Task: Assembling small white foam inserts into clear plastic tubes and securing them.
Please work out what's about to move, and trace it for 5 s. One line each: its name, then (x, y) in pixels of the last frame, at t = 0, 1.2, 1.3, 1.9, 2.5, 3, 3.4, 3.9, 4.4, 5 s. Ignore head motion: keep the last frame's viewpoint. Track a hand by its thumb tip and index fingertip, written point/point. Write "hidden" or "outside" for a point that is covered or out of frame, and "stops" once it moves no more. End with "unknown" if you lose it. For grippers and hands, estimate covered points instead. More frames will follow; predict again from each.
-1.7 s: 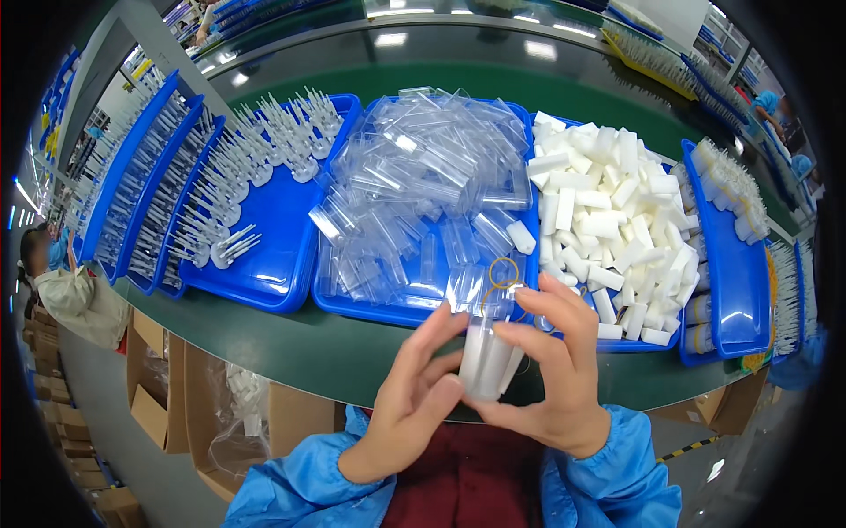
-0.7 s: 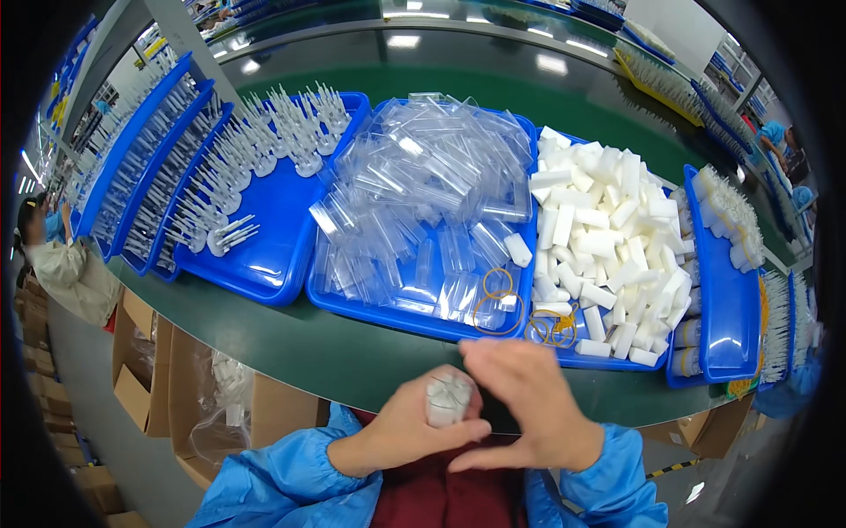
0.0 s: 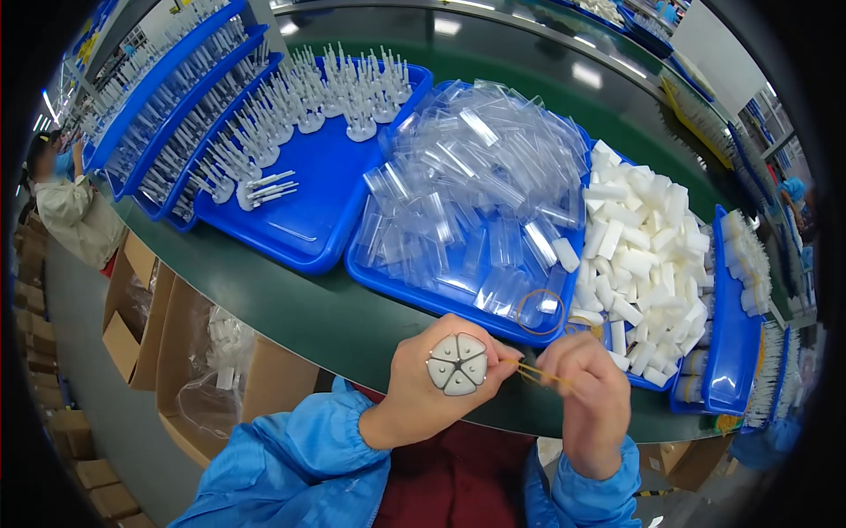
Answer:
foam and clear tube bundle: (457, 364) (488, 368) (495, 377) (533, 405) (537, 400) (537, 399) (529, 384) (535, 401) (533, 416) (626, 434)
yellow rubber band: (534, 372) (546, 400) (546, 400) (556, 393) (542, 406) (541, 402) (536, 379) (536, 416) (541, 412) (630, 436)
left hand: (506, 375)/(492, 358) (511, 353)/(530, 346) (516, 358)/(536, 357) (518, 399)/(549, 305) (501, 445)/(521, 355) (499, 434)/(515, 355) (503, 411)/(506, 345) (497, 432)/(543, 364) (489, 448)/(522, 371) (529, 467)/(594, 385)
right hand: (560, 380)/(554, 386) (526, 413)/(532, 387) (521, 408)/(523, 392) (492, 421)/(536, 371) (512, 464)/(558, 383) (528, 446)/(553, 354) (518, 417)/(542, 350) (549, 406)/(534, 378) (516, 445)/(552, 382) (600, 443)/(626, 395)

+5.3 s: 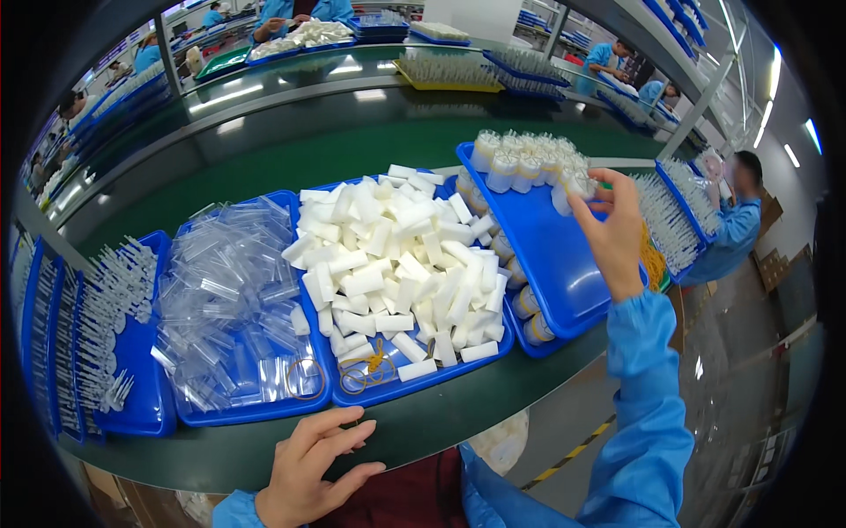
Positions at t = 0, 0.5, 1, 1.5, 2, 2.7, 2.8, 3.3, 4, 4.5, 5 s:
foam and clear tube bundle: (572, 191) (544, 194) stops
white pronged plastic holder: (115, 393) (115, 393) (124, 381) (132, 381) (179, 420) (330, 452) (332, 454) (314, 444) (307, 438) (305, 435) (325, 441)
white foam insert: (410, 347) (410, 347) (410, 347) (410, 347) (401, 343) (339, 400) (341, 408) (326, 435) (319, 432) (325, 433) (347, 439)
left hand: (377, 465)/(368, 424) (172, 421)/(168, 413) (125, 395)/(112, 367) (136, 406)/(127, 391) (205, 446)/(180, 436) (347, 480)/(344, 467) (345, 481)/(343, 469) (332, 471)/(317, 453) (326, 464)/(302, 447) (330, 464)/(319, 448) (346, 474)/(345, 459)
right hand: (575, 199)/(591, 173) (546, 247)/(548, 223) (488, 343)/(481, 329) (422, 344)/(424, 331) (418, 346)/(406, 318) (359, 396)/(349, 380) (362, 405)/(346, 388) (355, 427)/(320, 422) (351, 422)/(326, 414) (391, 351)/(362, 325) (377, 352)/(371, 331)

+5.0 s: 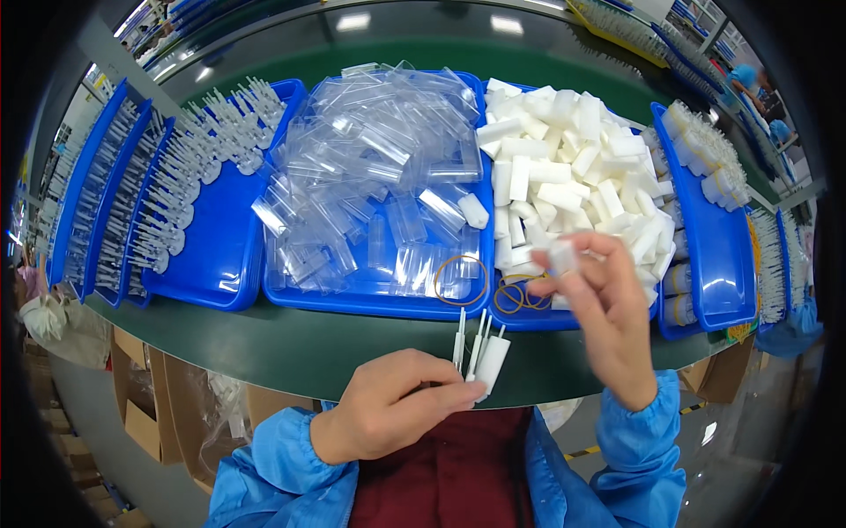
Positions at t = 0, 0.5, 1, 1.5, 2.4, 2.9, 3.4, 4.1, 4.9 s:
white pronged plastic holder: (471, 362) (483, 374) (480, 373) (474, 363) (462, 353) (482, 349) (488, 370) (482, 369) (471, 361)
white foam insert: (490, 364) (507, 383) (508, 386) (499, 376) (484, 358) (501, 352) (509, 373) (508, 376) (486, 359)
white foam insert: (562, 259) (534, 298) (509, 348) (496, 376) (469, 341) (486, 336) (493, 354) (488, 351) (490, 358)
white foam insert: (572, 306) (572, 306) (572, 306) (572, 306) (575, 308) (546, 328) (534, 314) (512, 345) (457, 348)
white foam insert: hidden hidden (568, 259) (568, 259) (568, 259) (568, 259) (568, 259) (568, 259) (548, 287)
left hand: (460, 403)/(480, 387) (460, 424)/(493, 408) (458, 418)/(490, 405) (452, 402)/(461, 386) (448, 389)/(456, 381) (464, 386)/(477, 373) (466, 409)/(488, 404) (455, 397)/(475, 391) (451, 397)/(468, 388)
right hand: (566, 274)/(562, 248) (534, 305)/(535, 269) (525, 328)/(521, 313) (486, 377)/(472, 354) (584, 331)/(582, 303) (520, 353)/(529, 288) (543, 303)/(534, 261) (529, 335)/(519, 299) (587, 244)/(594, 212)

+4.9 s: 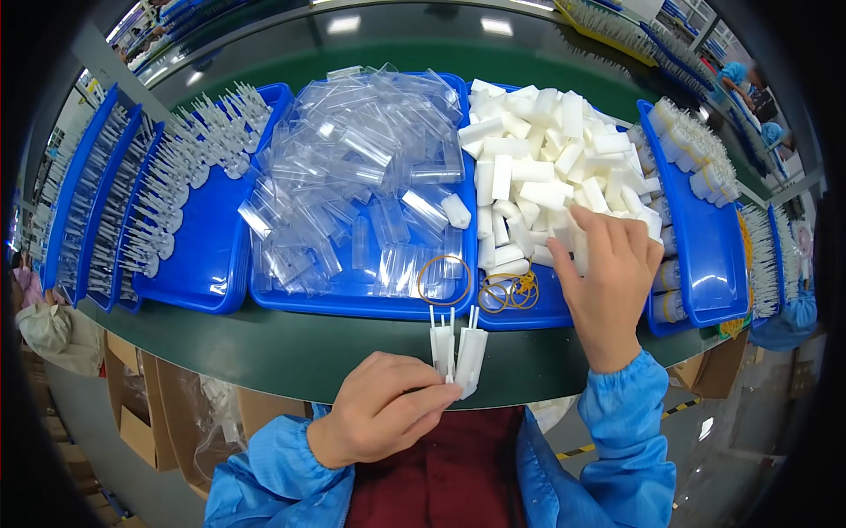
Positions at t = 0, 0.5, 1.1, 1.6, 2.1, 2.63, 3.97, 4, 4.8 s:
white pronged plastic holder: (456, 362) (470, 373) (455, 365) (460, 376) (452, 380) (467, 384) (469, 377) (470, 377) (448, 382)
white foam insert: (471, 359) (492, 374) hidden hidden (469, 383) (488, 388) hidden hidden hidden
white foam insert: (442, 348) (452, 361) (437, 344) (450, 348) (428, 371) (441, 375) hidden hidden hidden
white foam insert: (531, 287) (517, 305) (473, 357) (475, 388) (459, 376) (476, 378) hidden hidden hidden
white foam insert: hidden hidden (549, 261) (549, 261) (544, 261) (494, 331) (476, 390) (476, 391) (429, 388)
left hand: (438, 398)/(453, 389) (449, 425)/(479, 401) (434, 401)/(452, 384) (438, 395)/(443, 381) (429, 422)/(456, 402) (436, 427)/(464, 411) (440, 406)/(447, 373) (444, 405)/(448, 365) (449, 403)/(459, 361)
right hand: (572, 243)/(579, 211) (528, 295)/(531, 268) (498, 353)/(478, 334) (468, 393)/(474, 360) (563, 273)/(555, 262) (516, 327)/(506, 293) (476, 398)/(497, 366) (477, 398)/(499, 366) (459, 406)/(473, 379)

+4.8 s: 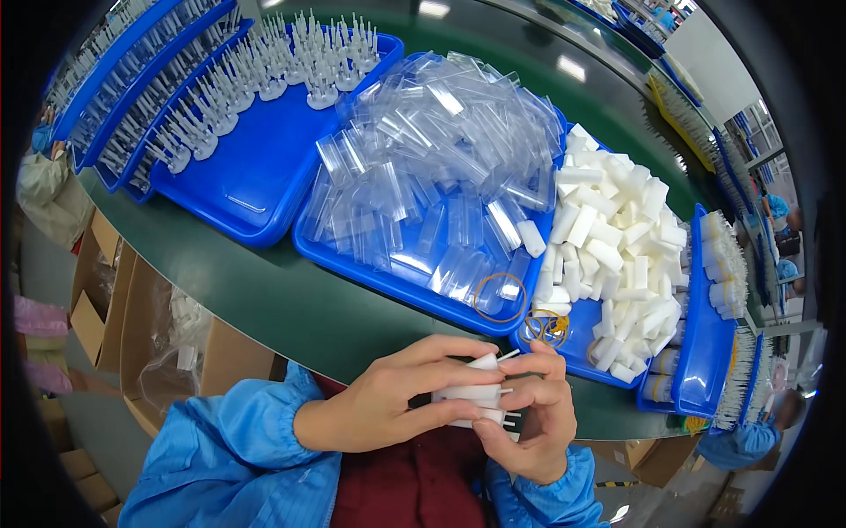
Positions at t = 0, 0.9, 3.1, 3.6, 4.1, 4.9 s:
white pronged plastic holder: (473, 393) (407, 357) (450, 365) (407, 364) (386, 343) (434, 354)
white foam insert: (473, 397) (389, 353) hidden (398, 371) (381, 354) hidden
left hand: (467, 414)/(492, 377) (418, 383)/(416, 351) (458, 393)/(471, 355) (407, 393)/(427, 352) (391, 371)/(400, 338) (438, 380)/(451, 346)
right hand: (472, 418)/(502, 398) (501, 323)/(485, 295) (463, 373)/(462, 357) (487, 298)/(467, 278) (442, 252)/(439, 242) (477, 364)/(530, 350)

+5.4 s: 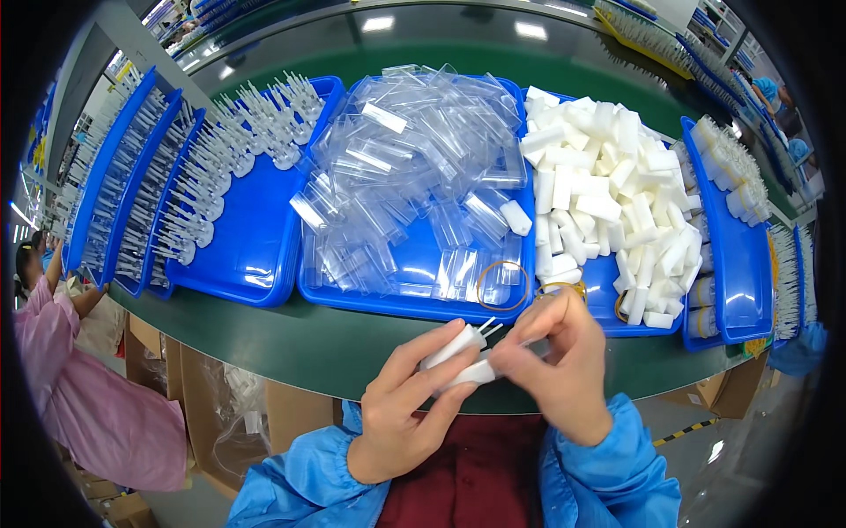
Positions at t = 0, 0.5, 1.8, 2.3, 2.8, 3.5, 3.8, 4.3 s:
white pronged plastic holder: (459, 360) (477, 360) (401, 349) (434, 344) (443, 355) (479, 329) (491, 334) (507, 345)
clear plastic tube: (516, 355) (510, 359) (409, 361) (447, 360) hidden hidden hidden hidden
clear plastic tube: hidden hidden (411, 239) (490, 328) (488, 362) (509, 326) (506, 339) (512, 344)
left hand: (469, 384)/(475, 351) (459, 397)/(452, 362) (401, 377)/(397, 339) (433, 368)/(432, 332) (451, 372)/(450, 349) (489, 362)/(488, 312) (514, 383)/(495, 313) (506, 368)/(507, 317)
right hand: (487, 355)/(527, 334) (505, 352)/(539, 319) (425, 271)/(406, 215) (479, 346)/(501, 288) (479, 374)/(517, 333) (490, 357)/(528, 275) (473, 361)/(516, 279) (504, 364)/(527, 305)

